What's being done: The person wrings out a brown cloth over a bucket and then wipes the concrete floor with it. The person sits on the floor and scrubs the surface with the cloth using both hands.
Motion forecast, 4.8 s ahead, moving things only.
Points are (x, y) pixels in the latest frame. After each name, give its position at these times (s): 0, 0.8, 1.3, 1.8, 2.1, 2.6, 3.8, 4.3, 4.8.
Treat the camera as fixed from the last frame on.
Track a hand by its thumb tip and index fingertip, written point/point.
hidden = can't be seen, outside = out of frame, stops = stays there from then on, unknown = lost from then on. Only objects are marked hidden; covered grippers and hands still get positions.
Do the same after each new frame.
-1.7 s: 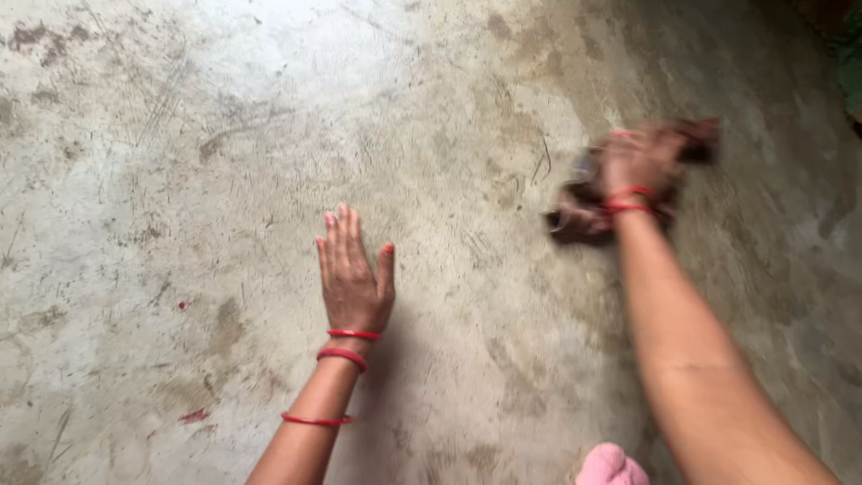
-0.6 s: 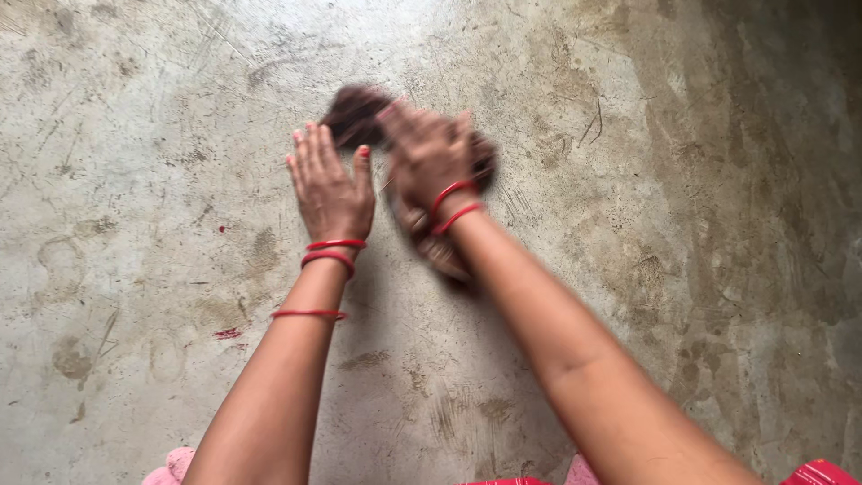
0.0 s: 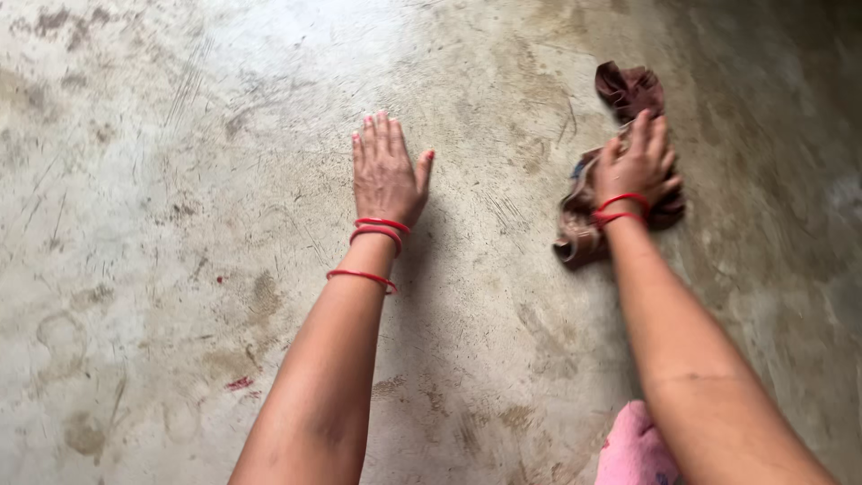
brown cloth: (622, 168) (393, 402) (548, 336) (610, 230) (618, 195) (497, 305) (826, 269) (710, 368) (554, 326)
left hand: (429, 151)/(388, 116) (500, 154)/(477, 105) (570, 197)/(545, 144) (582, 210)/(554, 161) (556, 203)/(523, 159) (509, 195)/(460, 159) (610, 225)/(585, 176) (568, 298)/(554, 239) (416, 265)/(418, 194)
right hand: (608, 144)/(638, 112) (334, 410)/(320, 385) (518, 297)/(521, 262) (600, 188)/(614, 152) (598, 161)/(614, 122) (463, 293)/(459, 263) (822, 243)/(848, 215) (717, 332)/(750, 314) (535, 272)/(562, 242)

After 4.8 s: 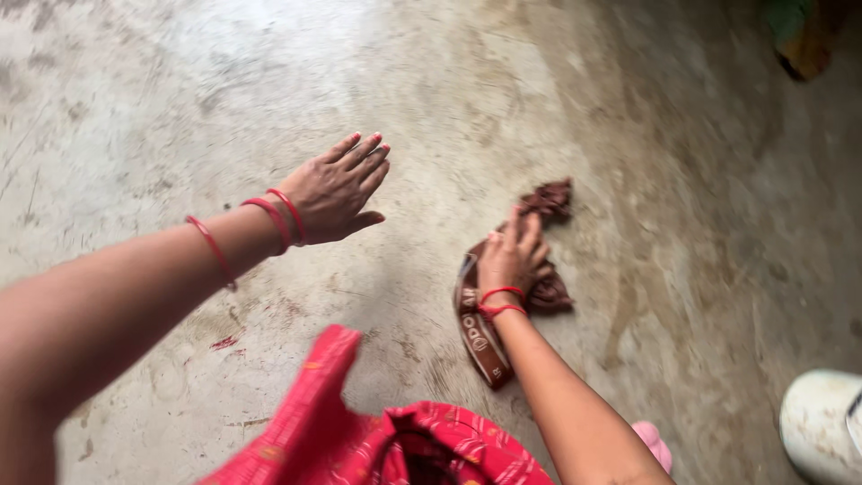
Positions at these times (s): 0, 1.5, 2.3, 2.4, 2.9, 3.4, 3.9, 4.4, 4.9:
brown cloth: (509, 280) (363, 201) (594, 121) (602, 150) (460, 156) (527, 90) (607, 268) (626, 239) (657, 149)
left hand: (386, 221)/(386, 160) (331, 153)/(310, 97) (400, 107)/(377, 63) (409, 111)/(388, 65) (403, 113)/(380, 67) (403, 107)/(377, 66) (462, 145)/(450, 91) (479, 180)/(461, 129) (455, 137)/(421, 98)
right hand: (491, 234)/(513, 207) (309, 222)/(309, 173) (575, 91)/(605, 69) (586, 120)/(619, 101) (428, 137)/(449, 103) (505, 62)/(524, 35) (601, 226)/(634, 214) (625, 204)/(657, 200) (656, 106)/(700, 104)

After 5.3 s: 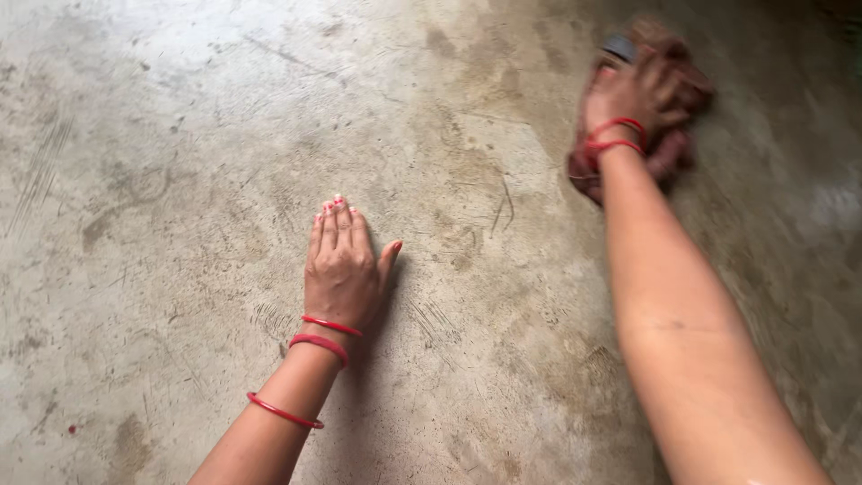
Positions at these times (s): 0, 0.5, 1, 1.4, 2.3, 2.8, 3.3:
brown cloth: (640, 115) (454, 192) (395, 203) (396, 207) (232, 262) (301, 252) (622, 239)
left hand: (396, 242)/(349, 206) (373, 240)/(338, 200) (332, 234)/(299, 193) (326, 227)/(295, 186) (82, 275)/(85, 268) (237, 268)/(202, 244) (265, 278)/(224, 249)
right hand: (600, 73)/(645, 47) (407, 192)/(415, 141) (343, 206)/(346, 154) (355, 211)/(344, 162) (196, 286)/(172, 257) (267, 259)/(258, 214) (611, 210)/(620, 186)

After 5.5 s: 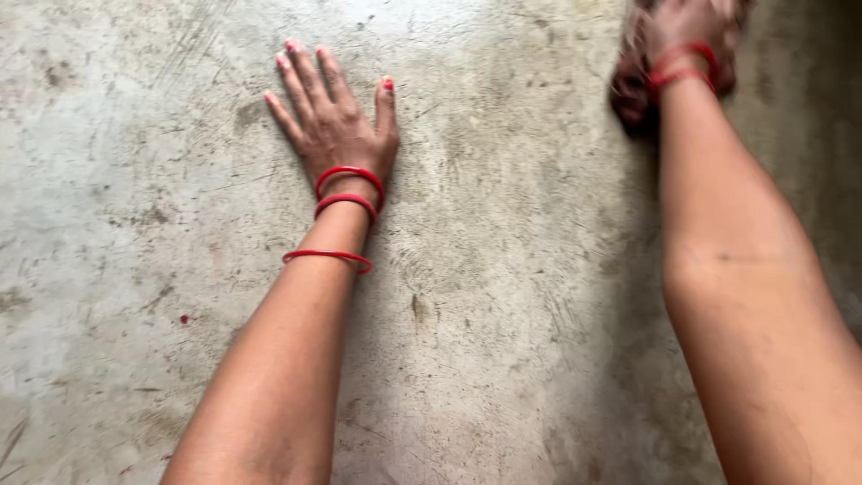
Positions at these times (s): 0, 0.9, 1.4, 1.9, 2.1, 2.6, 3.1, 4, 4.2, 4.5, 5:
brown cloth: hidden (511, 127) (586, 48) (637, 246) (528, 225) (629, 124) (755, 339) (741, 145) (663, 158) (593, 276) (437, 144)
left hand: (383, 84)/(315, 48) (424, 122)/(365, 62) (409, 121)/(366, 61) (413, 117)/(369, 57) (414, 118)/(371, 60) (398, 118)/(361, 63) (410, 121)/(373, 66) (543, 201)/(510, 143) (542, 203)/(511, 146) (511, 214)/(489, 158) (325, 203)/(264, 156)

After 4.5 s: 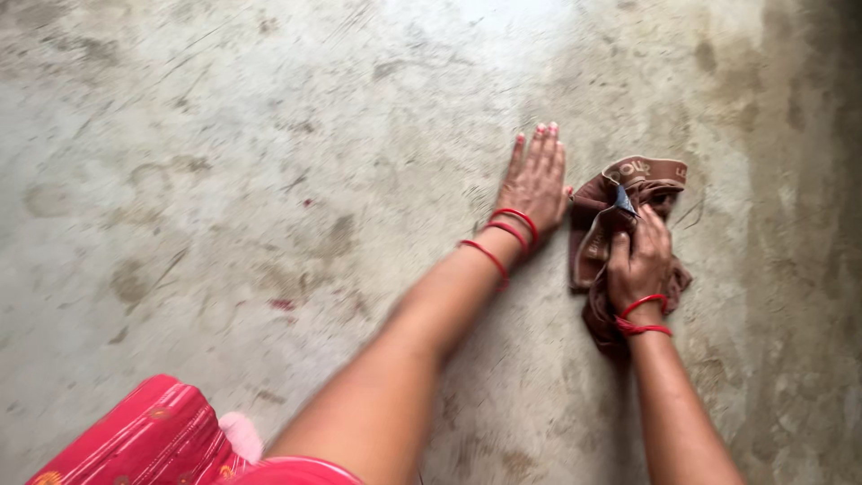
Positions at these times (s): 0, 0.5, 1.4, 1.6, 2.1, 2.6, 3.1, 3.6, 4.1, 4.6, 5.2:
brown cloth: (626, 245) (511, 124) (382, 253) (368, 254) (322, 124) (471, 108) (317, 196) (155, 238) (108, 204) (299, 28) (163, 226)
left hand: (563, 183)/(552, 135) (421, 146)/(387, 102) (373, 202)/(319, 160) (338, 184)/(277, 141) (274, 234)/(205, 196) (281, 234)/(205, 192) (209, 225)/(181, 196) outside (20, 223)/outside (31, 218)/outside (38, 216)/outside
right hand: (620, 231)/(635, 206) (499, 92)/(518, 67) (349, 277)/(341, 244) (333, 271)/(318, 244) (287, 133)/(266, 94) (458, 90)/(451, 66) (320, 172)/(318, 157) (149, 266)/(101, 234) (84, 226)/(31, 188) (259, 33)/outside (159, 237)/(105, 200)

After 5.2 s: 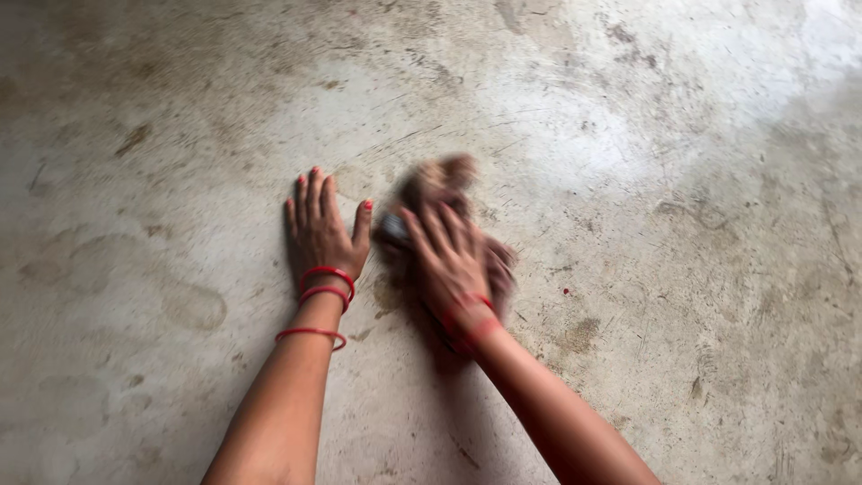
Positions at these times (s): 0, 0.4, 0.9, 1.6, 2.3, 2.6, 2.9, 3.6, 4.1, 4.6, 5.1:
brown cloth: (447, 253) (488, 84) (699, 214) (417, 162) (604, 264) (468, 311) (362, 164) (576, 236) (363, 259) (356, 226) (337, 114)
left hand: (367, 202)/(325, 174) (366, 203)/(327, 174) (369, 205)/(326, 176) (364, 201)/(322, 175) (362, 203)/(319, 176) (349, 202)/(307, 171) (348, 200)/(294, 169) (356, 204)/(301, 173) (306, 170)/(268, 141) (432, 228)/(363, 164) (384, 131)/(357, 71)
right hand: (431, 257)/(419, 212) (490, 65)/(466, 32) (678, 179)/(704, 169) (379, 157)/(387, 100) (592, 242)/(609, 207) (446, 293)/(442, 248) (338, 159)/(313, 115) (557, 219)/(570, 184) (324, 255)/(315, 210) (519, 233)/(525, 204) (543, 253)/(562, 217)

